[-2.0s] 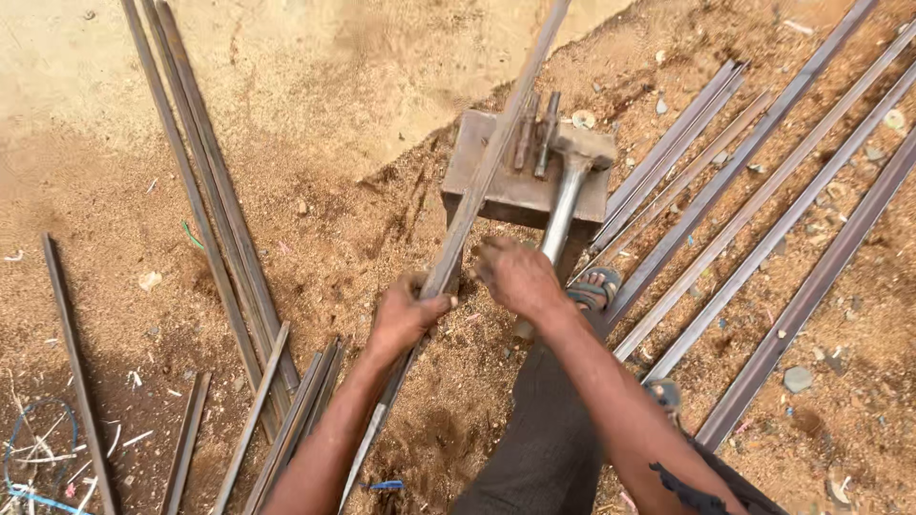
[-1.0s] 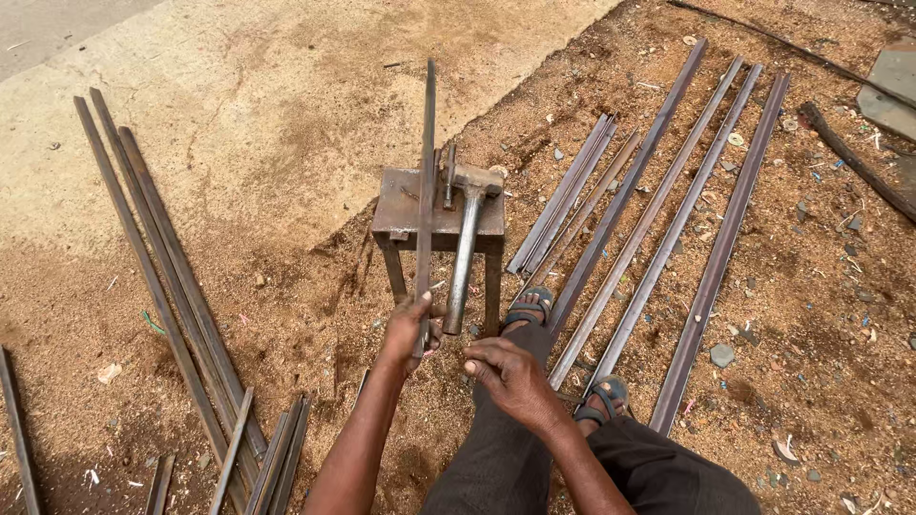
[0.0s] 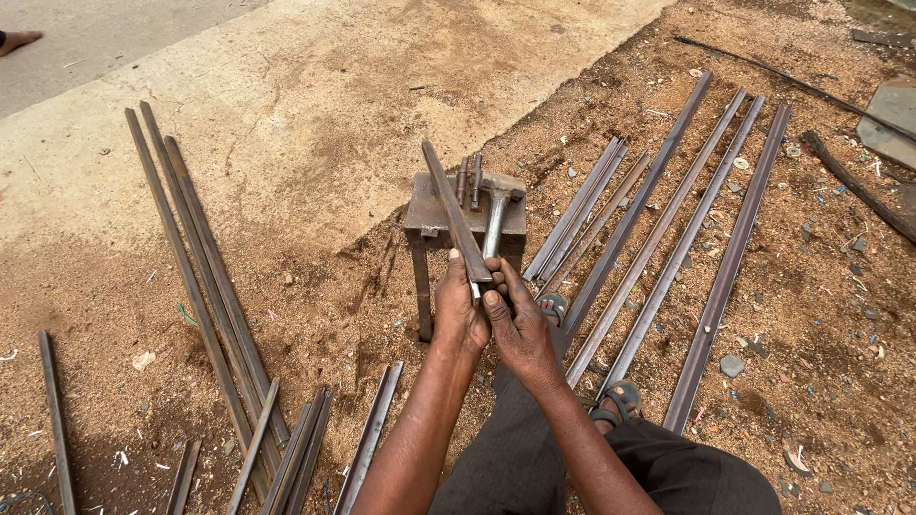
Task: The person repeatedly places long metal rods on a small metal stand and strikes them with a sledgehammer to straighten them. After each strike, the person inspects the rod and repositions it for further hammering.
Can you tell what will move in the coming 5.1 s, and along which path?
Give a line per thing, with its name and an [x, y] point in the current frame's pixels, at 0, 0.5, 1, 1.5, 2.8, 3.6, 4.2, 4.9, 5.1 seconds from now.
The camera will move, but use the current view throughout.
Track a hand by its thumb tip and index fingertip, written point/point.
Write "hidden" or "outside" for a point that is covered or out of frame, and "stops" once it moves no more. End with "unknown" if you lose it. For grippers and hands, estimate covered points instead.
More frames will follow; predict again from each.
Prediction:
dark angle iron rod: [454, 215] [458, 209] [461, 204] [462, 206] [445, 231] [428, 270] [415, 275] [418, 249] [412, 261]
steel-handled sledgehammer: [495, 217] [495, 217] [495, 217] [495, 217] [495, 217] [506, 222] [432, 164] [524, 64] [447, 157]
left hand: [449, 255]/[483, 259] [466, 237]/[485, 243] [466, 222]/[488, 236] [472, 229]/[489, 239] [446, 294]/[471, 301] [410, 349]/[427, 355] [403, 379]/[401, 386] [411, 280]/[407, 296] [406, 282]/[403, 297]
right hand: [487, 298]/[504, 263] [496, 297]/[506, 262] [500, 295]/[508, 266] [504, 292]/[516, 263] [512, 316]/[500, 287] [498, 261]/[499, 263] [462, 234]/[479, 219] [499, 183]/[517, 173] [465, 217]/[481, 207]

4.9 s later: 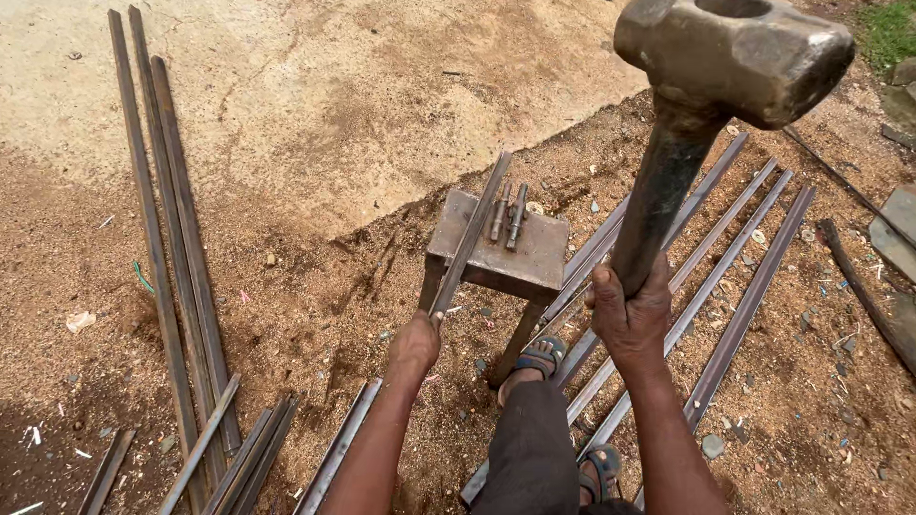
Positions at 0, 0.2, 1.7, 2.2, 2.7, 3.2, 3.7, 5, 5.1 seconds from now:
dark angle iron rod: [449, 286] [440, 297] [437, 334] [465, 249] [456, 309] [493, 309] [509, 285] [531, 323] [526, 320]
steel-handled sledgehammer: [680, 150] [523, 207] [489, 279] [517, 331] [545, 303] [536, 291] stops
left hand: [435, 320]/[424, 334] [428, 322]/[420, 335] [402, 392]/[390, 408] [451, 279]/[447, 287] [417, 431]/[410, 385] [498, 353]/[500, 348] [518, 312]/[533, 323] [522, 354]/[522, 365] [527, 344]/[526, 356]
right hand: [597, 273]/[615, 261] [523, 276]/[541, 267] [508, 340]/[522, 334] [521, 389]/[510, 398] [527, 342]/[517, 349] [578, 439]/[564, 420] [624, 477]/[611, 461] [669, 484]/[658, 460] [676, 480]/[665, 460]

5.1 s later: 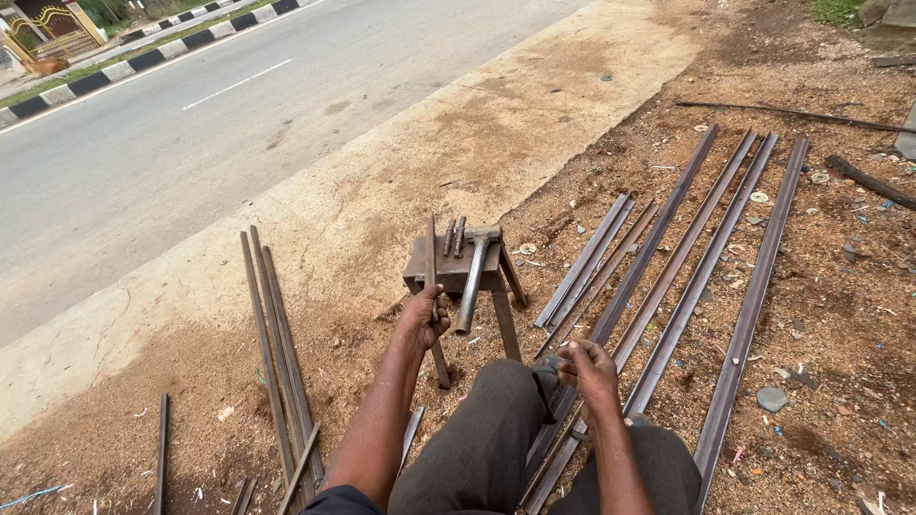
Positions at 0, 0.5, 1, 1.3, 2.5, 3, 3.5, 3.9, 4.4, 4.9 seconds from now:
dark angle iron rod: [431, 265] [428, 263] [416, 269] [402, 268] [419, 232] [428, 238] [414, 210] [404, 201] [419, 227] [409, 235]
steel-handled sledgehammer: [475, 269] [475, 269] [475, 269] [475, 269] [480, 280] [482, 278] [528, 157] [434, 228] [461, 226] [481, 279]
left hand: [439, 282]/[441, 290] [452, 274]/[460, 284] [437, 299]/[445, 305] [414, 283]/[425, 292] [423, 241]/[443, 250] [431, 309]/[439, 323] [421, 275]/[436, 294] [423, 280]/[438, 295] [431, 303]/[446, 318] [424, 276]/[423, 273]
right hand: [574, 342]/[573, 337] [570, 343]/[569, 342] [521, 371]/[520, 362] [500, 343]/[498, 335] [468, 324]/[485, 323] [461, 308]/[475, 311] [468, 231]/[488, 217] [443, 272]/[459, 261] [455, 262]/[469, 253] [468, 301]/[473, 311]

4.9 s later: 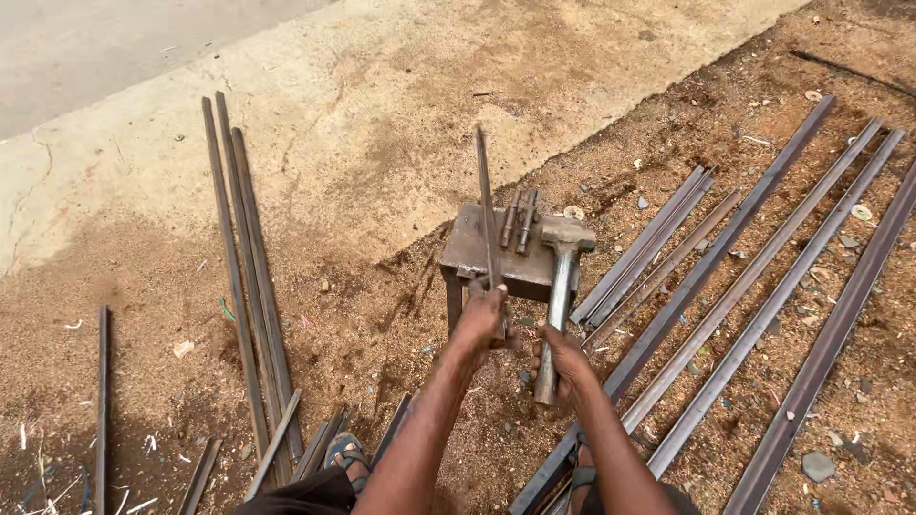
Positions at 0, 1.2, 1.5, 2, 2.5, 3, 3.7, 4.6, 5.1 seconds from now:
dark angle iron rod: [490, 229] [483, 219] [481, 219] [481, 222] [487, 286] [480, 272] [476, 313] [474, 265] [490, 245]
steel-handled sledgehammer: [560, 289] [549, 288] [550, 289] [549, 291] [560, 296] [586, 187] [510, 122] [541, 291] [537, 283]
left hand: [502, 294]/[497, 282] [483, 249]/[514, 257] [477, 252]/[505, 258] [483, 260]/[512, 271] [463, 373]/[499, 399] [471, 320]/[487, 339] [463, 371]/[479, 380] [480, 324]/[498, 328] [500, 278]/[525, 286]
right hand: [543, 321]/[544, 330] [537, 320]/[540, 319] [535, 318]/[537, 319] [534, 319]/[538, 320] [539, 325]/[547, 319] [538, 253]/[566, 244] [512, 204]/[536, 192] [528, 328]/[536, 330] [545, 306]/[545, 313]

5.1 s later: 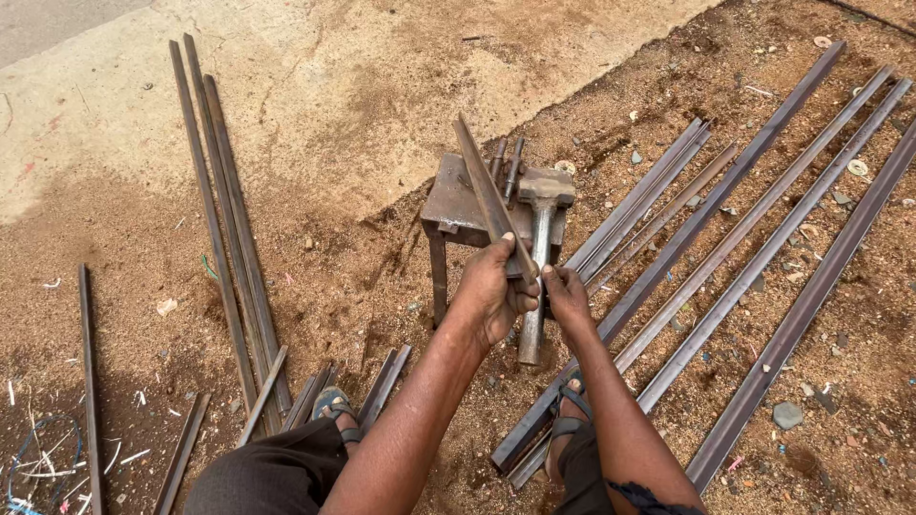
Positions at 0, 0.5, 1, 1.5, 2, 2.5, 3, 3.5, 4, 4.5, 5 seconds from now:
dark angle iron rod: [492, 203] [494, 199] [601, 314] [724, 256] [485, 279] [498, 263] [499, 254] [492, 252] [491, 254] [430, 305] [360, 407]
left hand: [503, 237]/[530, 246] [502, 235]/[528, 245] [614, 399]/[636, 395] [472, 443]/[460, 365] [474, 373]/[469, 370] [500, 341]/[545, 354] [517, 303]/[566, 323] [500, 301]/[553, 320] [504, 308]/[542, 323] outside/[299, 481] outside
right hand: [548, 267]/[548, 273] [546, 270]/[547, 275] [516, 290]/[579, 242] [775, 249]/[702, 249] [473, 298]/[460, 302] [552, 266]/[490, 262] [567, 269]/[506, 261] [570, 275]/[511, 265] [558, 270]/[499, 261] [424, 225]/[411, 241] [259, 475]/[269, 456]

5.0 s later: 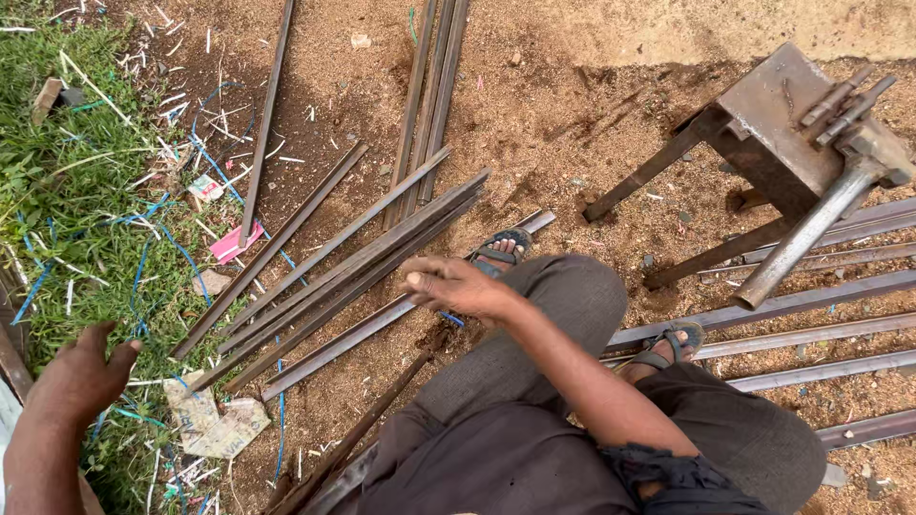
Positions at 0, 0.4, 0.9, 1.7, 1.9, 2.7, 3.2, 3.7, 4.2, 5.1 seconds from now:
rusty angle iron rod: [816, 263] [816, 263] [816, 263] [758, 330] [801, 324] outside outside [861, 287] [799, 254] [809, 237]
left hand: [135, 343]/[104, 325] [389, 246]/[382, 218] [736, 249]/[770, 196] [697, 292]/[746, 227] [700, 289]/[744, 223] [758, 430]/[739, 428] [795, 484]/[788, 466] [668, 405]/[667, 354] [746, 301]/[780, 356] [802, 267]/[834, 324]
right hand: [411, 280]/[405, 264] [813, 286]/[792, 267] [722, 420]/[713, 414] [671, 330]/[670, 345] [694, 339]/[682, 345] [799, 429]/[754, 443] [831, 394]/[804, 390] [760, 299]/[750, 290] [793, 298]/[728, 295] [840, 322]/[788, 293]

